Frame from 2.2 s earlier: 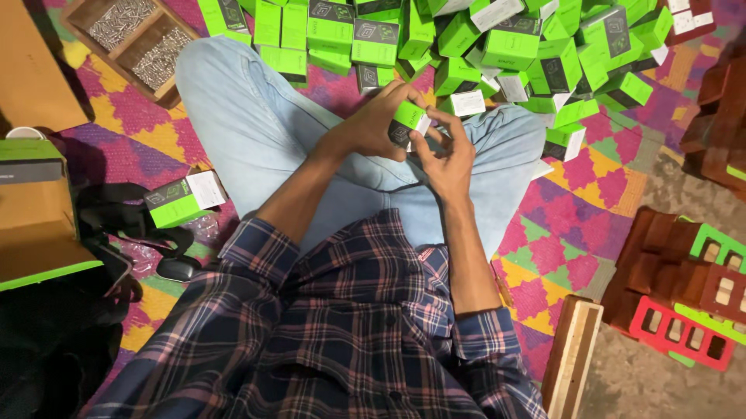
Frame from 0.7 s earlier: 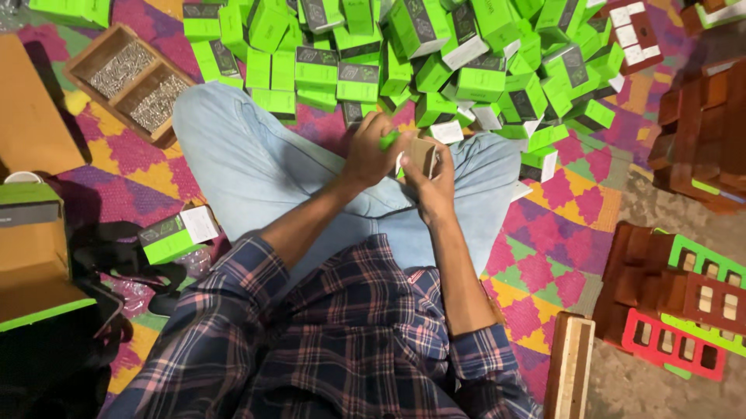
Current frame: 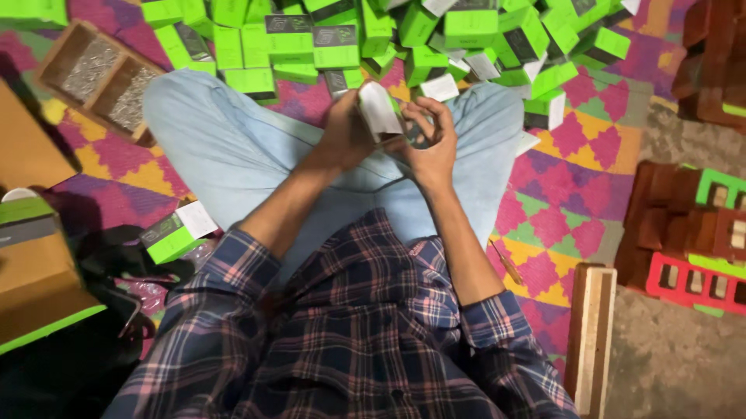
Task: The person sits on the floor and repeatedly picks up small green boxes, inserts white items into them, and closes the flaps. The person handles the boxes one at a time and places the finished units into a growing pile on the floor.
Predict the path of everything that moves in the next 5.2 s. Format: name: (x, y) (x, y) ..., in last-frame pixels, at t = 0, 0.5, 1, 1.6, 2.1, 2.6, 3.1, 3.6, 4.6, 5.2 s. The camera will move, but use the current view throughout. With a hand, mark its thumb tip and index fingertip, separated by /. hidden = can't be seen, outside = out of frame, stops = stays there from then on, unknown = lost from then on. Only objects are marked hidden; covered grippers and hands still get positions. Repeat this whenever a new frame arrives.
small green box: (382, 114) (436, 143) (569, 164) hidden hidden hidden hidden hidden hidden hidden
small green box: (249, 83) (249, 83) (249, 83) (249, 83) (249, 83) (286, 74) (329, 65) (353, 74) (366, 67) (360, 63)
left hand: (369, 100)/(380, 98) (393, 128)/(396, 121) (380, 100)/(376, 100) (386, 105)/(382, 104) (302, 58)/(281, 56) (249, 53)/(221, 14) (324, 68)/(309, 43) (350, 61)/(347, 52) (361, 73)/(356, 44) (355, 73)/(347, 43)
right hand: (380, 143)/(412, 97) (426, 174)/(463, 135) (558, 173)/(599, 165) (244, 272)/(220, 253) (308, 94)/(307, 85) (359, 109)/(356, 106) (351, 111)/(361, 69) (348, 100)/(367, 65) (370, 80)/(381, 69) (354, 87)/(371, 79)

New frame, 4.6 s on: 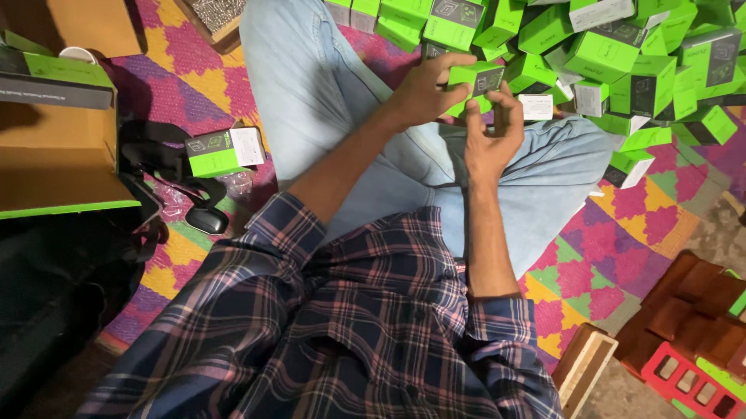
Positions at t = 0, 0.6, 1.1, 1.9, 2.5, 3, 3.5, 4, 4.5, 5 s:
small green box: (476, 87) (471, 82) (466, 84) (431, 95) (456, 91) (452, 95) (462, 104) (463, 109) (475, 98) (461, 101)
left hand: (468, 91)/(473, 61) (460, 88)/(463, 55) (456, 86)/(456, 56) (455, 88)/(451, 57) (463, 97)/(459, 61) (452, 103)/(447, 69) (427, 96)/(453, 78) (445, 119)/(442, 84) (439, 81)/(450, 74) (415, 67)/(425, 66)
right hand: (473, 102)/(489, 96) (458, 104)/(479, 102) (451, 109)/(477, 106) (448, 102)/(473, 101) (465, 108)/(493, 80) (442, 114)/(474, 85) (472, 118)/(489, 97) (439, 124)/(471, 82) (443, 127)/(498, 79) (439, 127)/(471, 80)

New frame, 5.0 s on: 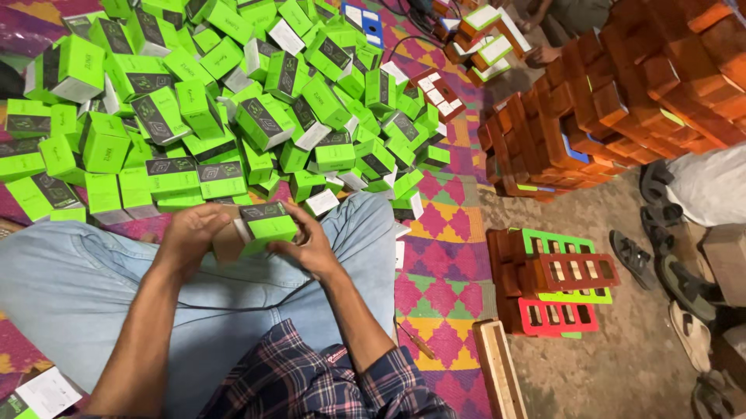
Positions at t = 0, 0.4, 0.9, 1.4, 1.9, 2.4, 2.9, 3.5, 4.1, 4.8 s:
small green box: (266, 226) (266, 231) (269, 230) (272, 229) (298, 227) (305, 229) (404, 226) (455, 240) (141, 239) hidden
left hand: (228, 216)/(238, 211) (233, 219)/(235, 219) (232, 220)/(233, 213) (265, 249)/(252, 210) (276, 241)/(280, 210) (315, 257)/(302, 220) (326, 277)/(325, 240) (326, 269)/(327, 243) (85, 204)/(82, 168) (184, 211)/(173, 166)
right hand: (273, 247)/(278, 204) (280, 253)/(274, 207) (281, 247)/(280, 206) (273, 246)/(279, 214) (284, 244)/(293, 211) (298, 230)/(296, 213) (397, 221)/(399, 214) (442, 241)/(467, 231) (363, 292)/(361, 255) (344, 287)/(346, 271)

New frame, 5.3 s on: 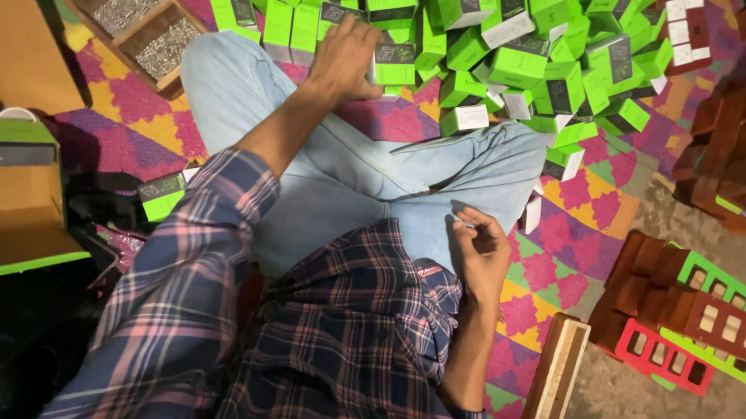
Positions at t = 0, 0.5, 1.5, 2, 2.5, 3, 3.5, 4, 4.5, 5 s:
small green box: (394, 64) (445, 179) (423, 179) (413, 186) (423, 174) (426, 196) (435, 195) (450, 214) (499, 228) (485, 251)
left hand: (378, 85)/(379, 37) (403, 175)/(421, 142) (425, 162)/(429, 152) (431, 175)/(426, 153) (424, 176)/(427, 148) (421, 171)/(432, 173) (431, 217)/(439, 181) (410, 189)/(428, 144) (404, 192)/(407, 183) (382, 181)/(395, 189)
right hand: (458, 225)/(467, 210) (431, 207)/(456, 178) (448, 200)/(465, 182) (444, 169)/(453, 170) (427, 185)/(453, 155) (438, 197)/(466, 165) (458, 192)/(472, 179) (449, 195)/(419, 183) (465, 224)/(473, 192) (427, 257)/(431, 196)

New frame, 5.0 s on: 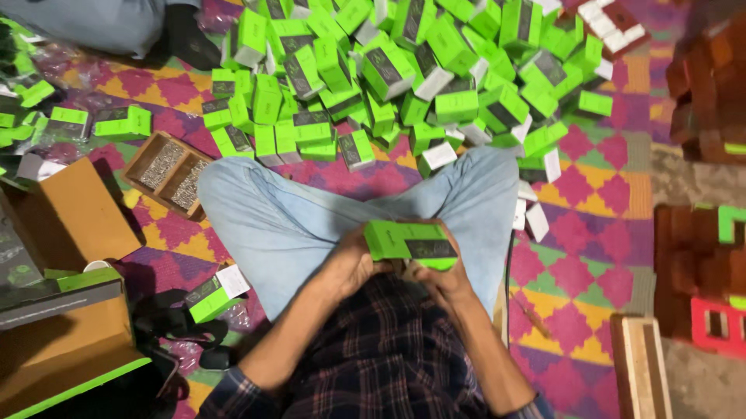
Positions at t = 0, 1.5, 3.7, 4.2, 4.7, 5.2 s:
small green box: (414, 246) (541, 184) hidden hidden hidden hidden
small green box: (356, 149) (356, 149) (356, 149) (357, 163) (359, 176) (385, 182)
left hand: (372, 227)/(386, 230) (396, 305)/(373, 302) (116, 129)/(121, 112) (356, 191)/(343, 168) (336, 166)/(334, 162) (366, 175)/(349, 170)
right hand: (415, 277)/(411, 225) (519, 186)/(561, 173) (403, 227)/(403, 208) (365, 233)/(361, 199) (338, 211)/(354, 182) (366, 209)/(377, 181)

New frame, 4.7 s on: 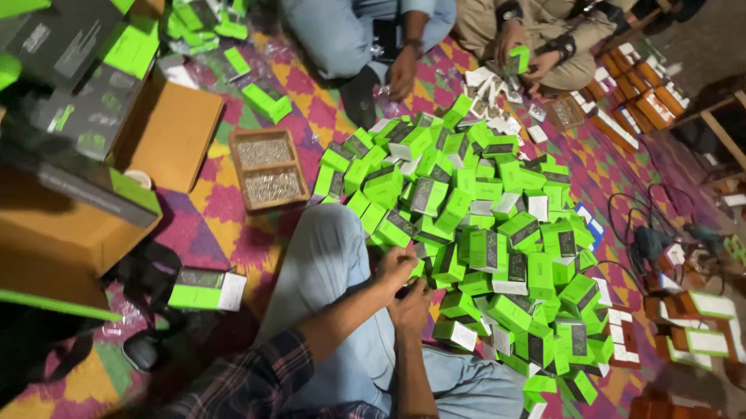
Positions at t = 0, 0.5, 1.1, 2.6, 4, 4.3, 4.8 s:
small green box: (410, 277) (431, 300) (423, 338) (447, 329) (445, 311) (444, 320) (456, 348)
left hand: (415, 260)/(414, 256) (434, 285)/(422, 271) (450, 336)/(439, 320) (448, 329)/(461, 308) (450, 291)/(454, 297) (453, 299)/(478, 299) (469, 312)/(479, 321)
right hand: (386, 290)/(415, 281) (423, 311)/(446, 299) (438, 351)/(453, 322) (488, 333)/(491, 327) (471, 335)/(483, 320) (471, 351)/(470, 309) (468, 350)/(472, 327)

